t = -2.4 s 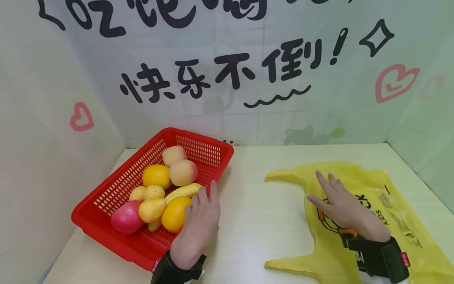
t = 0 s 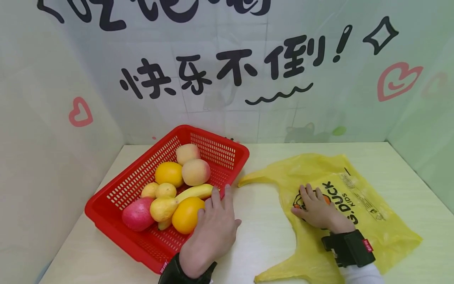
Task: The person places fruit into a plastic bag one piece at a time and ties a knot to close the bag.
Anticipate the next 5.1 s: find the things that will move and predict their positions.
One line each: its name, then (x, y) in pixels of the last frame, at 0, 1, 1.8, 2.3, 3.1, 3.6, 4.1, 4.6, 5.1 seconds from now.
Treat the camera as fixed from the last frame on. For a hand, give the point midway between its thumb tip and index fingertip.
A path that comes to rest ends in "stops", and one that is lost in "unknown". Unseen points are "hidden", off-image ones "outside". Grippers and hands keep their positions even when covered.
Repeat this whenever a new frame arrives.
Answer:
yellow plastic bag: (335, 215) (332, 215) (332, 215) (328, 215) (322, 212) (321, 211) (327, 211) stops
left hand: (233, 203) (264, 233) (278, 225) (281, 222) (282, 228) (279, 225) (282, 225) (281, 227) (293, 225)
right hand: (290, 195) (292, 190) (294, 199) (298, 200) (318, 185) (332, 177) (357, 172) (371, 169) (337, 171)

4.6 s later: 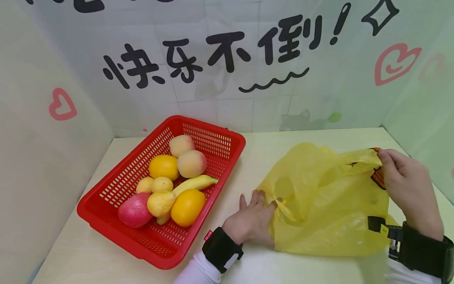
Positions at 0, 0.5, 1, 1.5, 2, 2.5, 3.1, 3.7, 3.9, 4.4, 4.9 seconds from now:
yellow plastic bag: (325, 201) (324, 203) (322, 201) (319, 197) (318, 195) stops
left hand: (276, 217) (288, 215) (305, 224) (297, 238) (287, 226) (239, 204) (184, 169) (197, 166) (197, 164) stops
right hand: (367, 158) (333, 161) (328, 157) (328, 152) (330, 152) (329, 153) (333, 154) (328, 155) stops

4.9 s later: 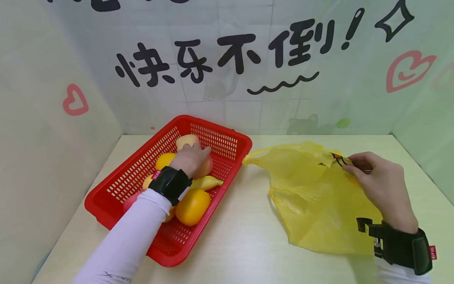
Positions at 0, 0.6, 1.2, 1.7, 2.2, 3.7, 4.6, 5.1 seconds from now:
peach: (200, 163) (203, 161) (206, 159) (241, 171) (276, 181) (303, 164) (313, 165) (313, 164)
left hand: (206, 162) (206, 159) (206, 161) (237, 171) (270, 182) (297, 163) (309, 166) (308, 165)

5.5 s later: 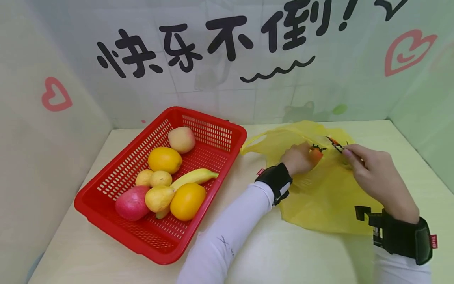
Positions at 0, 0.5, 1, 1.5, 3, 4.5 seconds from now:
left hand: (309, 152) (308, 152) (297, 159) (290, 154) (191, 135) (189, 134)

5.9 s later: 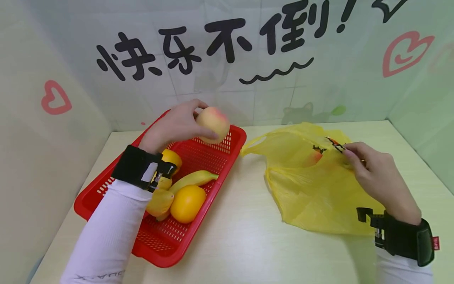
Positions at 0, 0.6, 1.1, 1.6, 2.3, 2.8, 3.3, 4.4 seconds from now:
peach: (213, 125) (262, 147) (283, 149) (299, 154) (304, 155) (314, 180) (326, 188) (333, 208)
left hand: (211, 125) (259, 145) (279, 147) (292, 156) (297, 159) (313, 180) (319, 189) (319, 202)

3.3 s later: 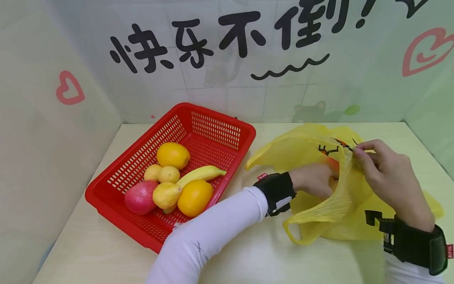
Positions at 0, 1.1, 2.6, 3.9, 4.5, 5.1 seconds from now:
peach: (338, 189) (345, 210) (341, 209) stops
left hand: (330, 190) (329, 203) (312, 184) (191, 140) (185, 148) (184, 155)

